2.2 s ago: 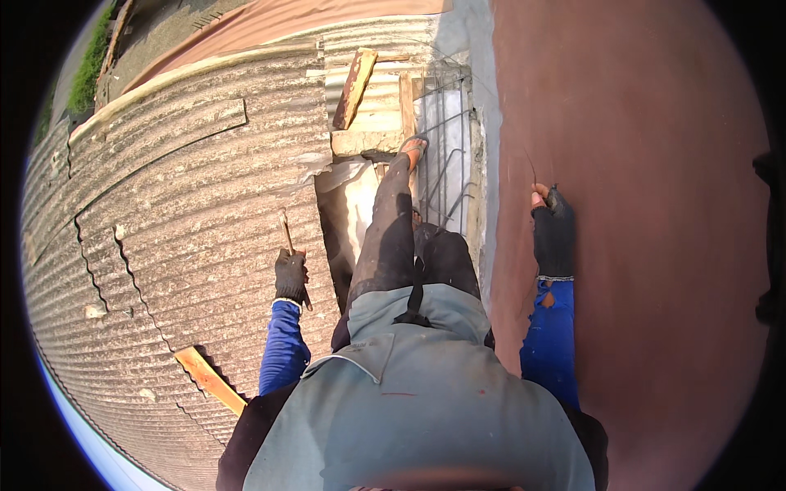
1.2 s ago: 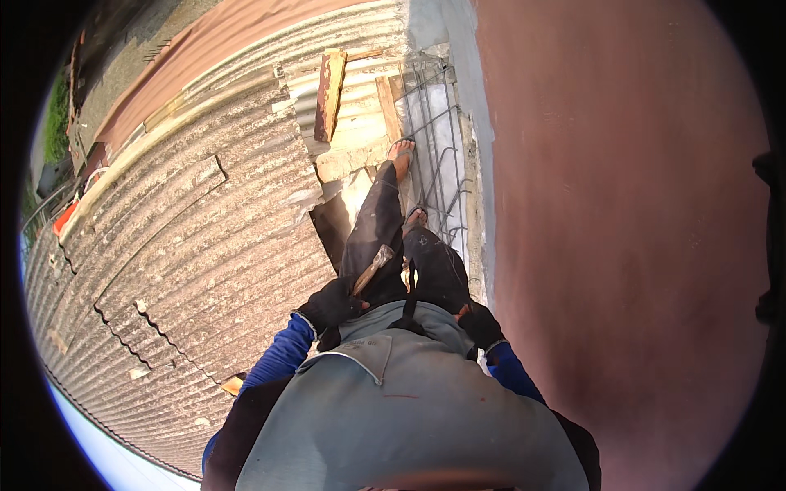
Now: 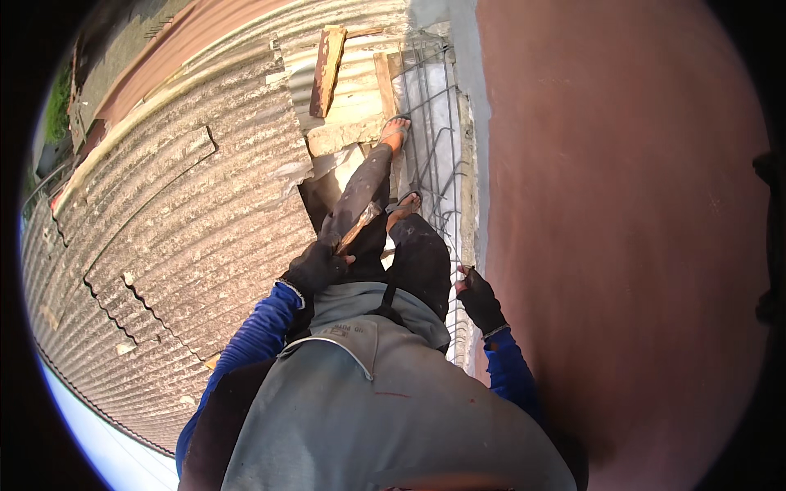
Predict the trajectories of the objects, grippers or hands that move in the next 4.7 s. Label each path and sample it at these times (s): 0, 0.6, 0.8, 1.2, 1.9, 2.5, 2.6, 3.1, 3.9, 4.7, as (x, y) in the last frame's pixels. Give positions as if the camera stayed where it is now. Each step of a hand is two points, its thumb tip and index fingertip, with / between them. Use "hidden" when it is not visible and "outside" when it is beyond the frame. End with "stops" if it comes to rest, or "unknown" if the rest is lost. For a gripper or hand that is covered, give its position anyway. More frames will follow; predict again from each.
rusty metal pincers: (354, 231) (317, 178) (329, 170) (329, 136) (339, 124) (315, 91) (311, 88) (410, 102) (336, 173) (351, 188)
thin tie wire: hidden (366, 236) (354, 176) (335, 66) outside outside outside outside hidden hidden
left hand: (351, 265)/(342, 252) (352, 202)/(349, 183) (360, 197)/(355, 183) (362, 172)/(359, 152) (368, 167)/(373, 148) (346, 139)/(351, 111) (347, 130)/(350, 100) (447, 167)/(449, 130) (335, 211)/(316, 186) (332, 214)/(334, 205)
right hand: (454, 289)/(455, 277) (419, 297)/(414, 282) (455, 296)/(460, 272) (533, 302)/(546, 265) (577, 431)/(590, 361) (575, 429)/(592, 361) (576, 424)/(596, 359) (501, 276)/(509, 225) (433, 268)/(443, 268) (435, 288)/(437, 289)

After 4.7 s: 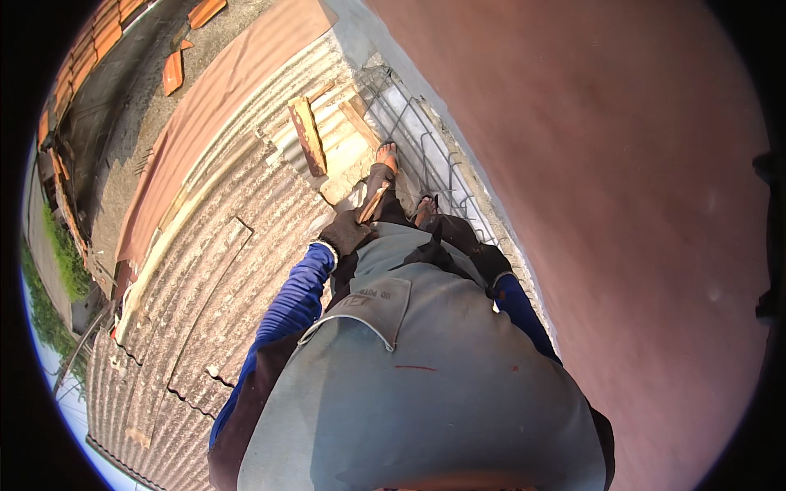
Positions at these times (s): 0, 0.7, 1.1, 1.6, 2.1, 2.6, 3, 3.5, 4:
rusty metal pincers: (371, 205) (392, 229) (398, 235) (376, 230) (479, 170) (484, 253) (477, 261) (451, 286) (443, 289)
left hand: (366, 229)/(364, 224) (385, 256)/(385, 250) (399, 260)/(397, 255) (380, 253)/(372, 252) (484, 213)/(487, 193) (611, 413)/(635, 418) (618, 413)/(631, 416) (641, 400)/(647, 407) (634, 400)/(636, 414)
right hand: (469, 252)/(473, 254) (489, 272)/(490, 276) (491, 255)/(491, 258) (486, 224)/(499, 207) (481, 223)/(491, 193) (472, 270)/(475, 267) (466, 271)/(464, 270) (442, 284)/(433, 284) (429, 289)/(421, 286)

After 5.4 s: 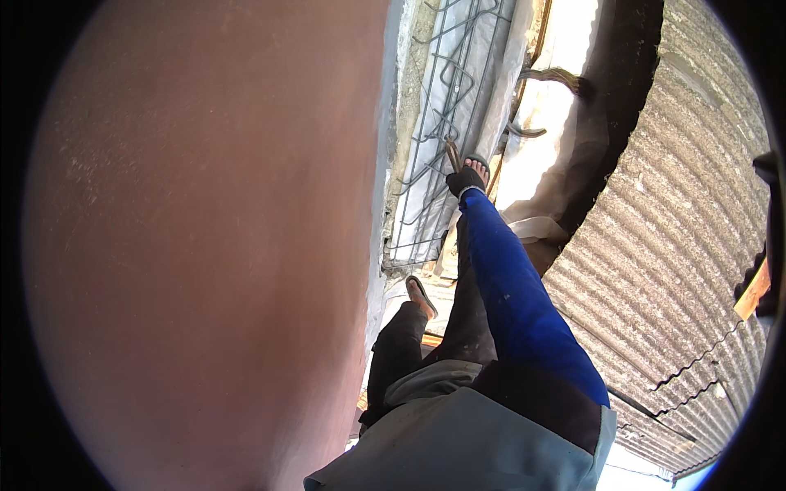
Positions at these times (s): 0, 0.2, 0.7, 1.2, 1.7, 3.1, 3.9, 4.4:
rusty metal pincers: (453, 157) (452, 128) (452, 127) (452, 127) (452, 127) hidden hidden hidden
left hand: outside (245, 478)/outside (240, 472)/(210, 486) outside outside unknown
right hand: (457, 173)/(470, 162) (451, 148)/(459, 147) (440, 167)/(446, 162) (506, 190)/(509, 189) (575, 247)/(574, 242) (681, 176)/(675, 170) (699, 142)/(692, 137) unknown

